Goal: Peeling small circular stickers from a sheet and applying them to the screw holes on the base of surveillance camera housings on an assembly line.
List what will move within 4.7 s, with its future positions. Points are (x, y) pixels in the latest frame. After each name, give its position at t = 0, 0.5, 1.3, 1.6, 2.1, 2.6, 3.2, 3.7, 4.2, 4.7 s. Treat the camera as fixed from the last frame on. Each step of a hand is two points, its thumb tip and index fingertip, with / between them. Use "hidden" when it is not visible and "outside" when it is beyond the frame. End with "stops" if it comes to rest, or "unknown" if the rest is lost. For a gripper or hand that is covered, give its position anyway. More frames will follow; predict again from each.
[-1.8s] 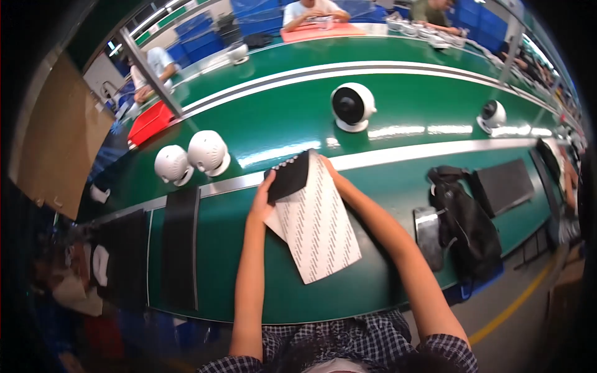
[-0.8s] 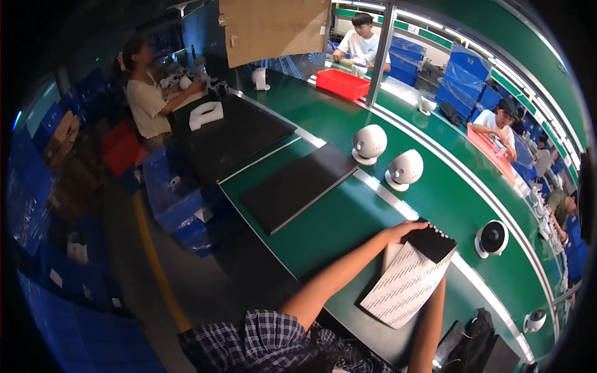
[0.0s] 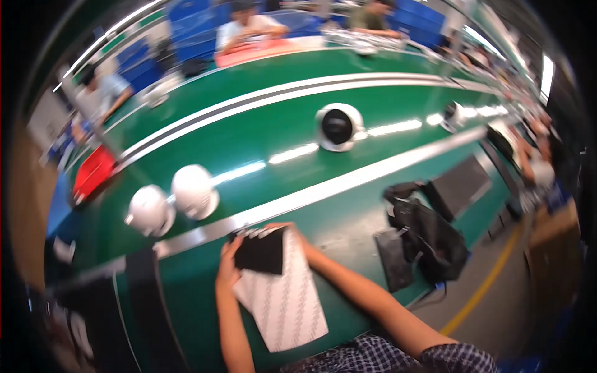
black sticker sheet with white backing: (278, 284) (269, 284) (276, 277) (276, 276) (275, 274) (267, 279) (269, 271) (276, 284) stops
white camera housing: (194, 191) (194, 191) (194, 191) (194, 191) (194, 191) (194, 191) (194, 191) (194, 191) (194, 191) (308, 140)
left hand: (238, 239)/(242, 233) (231, 250)/(234, 253) unknown
right hand: (270, 238)/(263, 235) (258, 249)/(257, 251) (259, 253)/(266, 258) (258, 250)/(261, 258) (259, 253)/(262, 257) (259, 247)/(256, 237) (261, 236)/(260, 235) (267, 236)/(265, 237) (330, 146)/(321, 153) (332, 137)/(306, 138)

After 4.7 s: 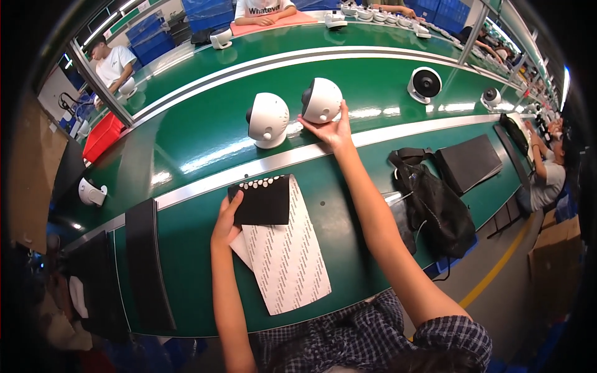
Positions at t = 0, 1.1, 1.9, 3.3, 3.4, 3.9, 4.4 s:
black sticker sheet with white backing: (278, 241) (231, 306) (220, 238) (213, 215) (212, 217) (211, 218) (230, 245)
white camera housing: (321, 101) (233, 242) hidden hidden hidden hidden hidden
left hand: (239, 191)/(245, 184) (178, 277)/(185, 267) (148, 223)/(155, 205) (184, 216)/(172, 209) (185, 215)/(173, 208) (186, 208)/(176, 207) (234, 220)/(222, 208)
right hand: (344, 100)/(319, 101) (267, 245)/(229, 227) (284, 221)/(262, 177) (270, 177)/(267, 149) (275, 175)/(270, 154) (257, 182)/(254, 159) (230, 219)/(191, 213)

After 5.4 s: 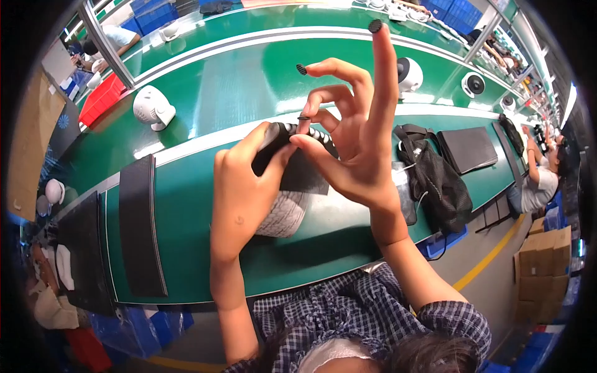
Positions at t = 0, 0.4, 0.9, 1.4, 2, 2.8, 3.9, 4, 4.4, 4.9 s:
black sticker sheet with white backing: (291, 182) (145, 188) (127, 203) (133, 195) (131, 196) (137, 183) (141, 177) stops
small round black sticker: hidden (270, 123) (244, 147) (246, 146) (240, 144) (231, 142) stops
small round black sticker: (304, 117) (271, 108) (241, 135) (242, 134) (242, 147) (267, 135) hidden hidden (257, 134) (257, 134)
small round black sticker: (301, 69) (263, 85) (227, 106) (212, 124) (195, 145) (259, 108) (239, 129) (236, 135) (273, 167) (276, 172)
small round black sticker: (375, 26) (279, 49) (215, 81) (204, 86) (221, 84) (245, 83) hidden hidden hidden hidden
left hand: (290, 143)/(279, 134) (89, 176)/(75, 168) (76, 206)/(63, 198) (79, 197)/(67, 189) (80, 197)/(69, 191) (89, 175)/(77, 170) (94, 164)/(81, 155) (94, 163)/(82, 155) stops
right hand: (291, 142)/(380, 29) (272, 120)/(280, 52) (255, 136)/(219, 87) (254, 133)/(208, 91) (221, 187)/(173, 191) (279, 130)/(249, 90) (258, 183)/(221, 155) (259, 189)/(217, 164) (281, 166)/(265, 124) (288, 171)/(272, 139)

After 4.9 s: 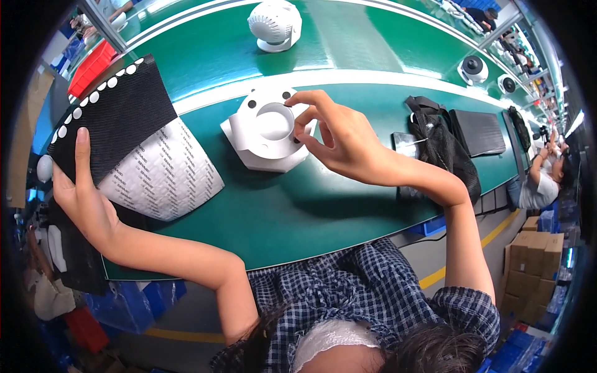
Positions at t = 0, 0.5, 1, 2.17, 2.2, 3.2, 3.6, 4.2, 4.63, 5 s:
black sticker sheet with white backing: (137, 145) (136, 144) (135, 149) (136, 145) (136, 146) (138, 144) (132, 148) (133, 162) (138, 158) (142, 149)
white camera housing: (270, 125) (270, 125) (270, 125) (270, 125) (270, 125) (270, 125) (270, 125) (258, 15) (265, 37) (352, 30)
small round black sticker: (297, 139) (293, 134) (288, 129) (288, 129) (288, 129) (288, 129) (288, 129) hidden hidden hidden
small round black sticker: hidden hidden (261, 143) (262, 147) (262, 147) (261, 135) (261, 131) hidden hidden hidden
left hand: (83, 134)/(67, 126) (81, 134)/(70, 126) (82, 139)/(69, 130) (82, 133)/(75, 124) (82, 133)/(76, 124) (82, 133)/(75, 124) (77, 141)/(68, 132) (83, 175)/(69, 169) (93, 166)/(79, 159) (87, 163)/(74, 154)
right hand: (309, 138)/(295, 102) (317, 158)/(293, 141) (272, 143)/(271, 138) (272, 146)/(270, 142) (272, 146)/(269, 142) (281, 143)/(261, 133) (273, 81)/(283, 72) (261, 16)/(268, 16) (278, 65)/(277, 59) (244, 77)/(247, 78)

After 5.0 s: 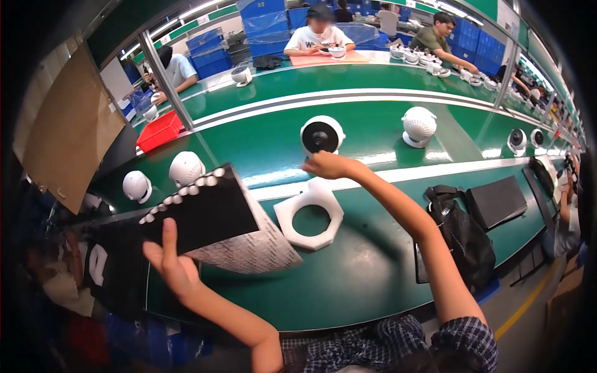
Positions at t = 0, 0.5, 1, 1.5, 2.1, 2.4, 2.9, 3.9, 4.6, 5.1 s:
black sticker sheet with white backing: (219, 224) (267, 223) (397, 125) (416, 124) (366, 121) (325, 149) (338, 165) (251, 196) (148, 246) (156, 232)
left hand: (169, 221)/(154, 207) (226, 288)/(181, 264) (364, 315)/(334, 290) (386, 252)/(369, 224) (358, 230)/(347, 209) (341, 270)/(335, 250) (366, 334)/(360, 318) (201, 197)/(195, 169) (114, 262)/(110, 260) (120, 245)/(110, 246)
right hand: (302, 172)/(303, 172) (285, 199)/(272, 180) (426, 111)/(418, 96) (435, 120)/(427, 105) (395, 120)/(391, 107) (361, 132)/(360, 117) (367, 155)/(367, 130) (380, 160)/(361, 131) (343, 189)/(348, 176) (327, 135)/(325, 139)

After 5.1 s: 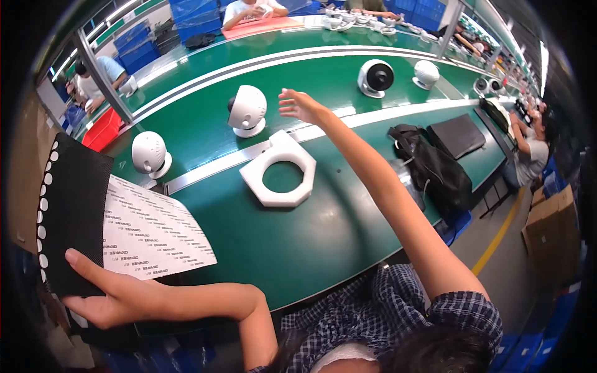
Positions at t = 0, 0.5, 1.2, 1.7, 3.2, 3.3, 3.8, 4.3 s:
black sticker sheet with white backing: (107, 222) (119, 205) (124, 196) (128, 196) (221, 120) (220, 121) (221, 123) (224, 119)
white camera housing: (247, 110) (246, 104) (265, 163) (248, 167) hidden hidden hidden hidden
left hand: (66, 249)/(59, 258) (71, 227)/(53, 245) (77, 206)/(57, 207) (83, 205)/(57, 208) (178, 130)/(170, 142) (178, 129)/(171, 142) (182, 137)/(171, 139) (194, 132)/(184, 139)
right hand: (281, 91)/(278, 98) (260, 89)/(242, 108) (303, 208)/(283, 183) (258, 193)/(239, 165) (239, 99)/(245, 96) (243, 101)/(240, 95) (258, 99)/(258, 82) (248, 103)/(247, 71)

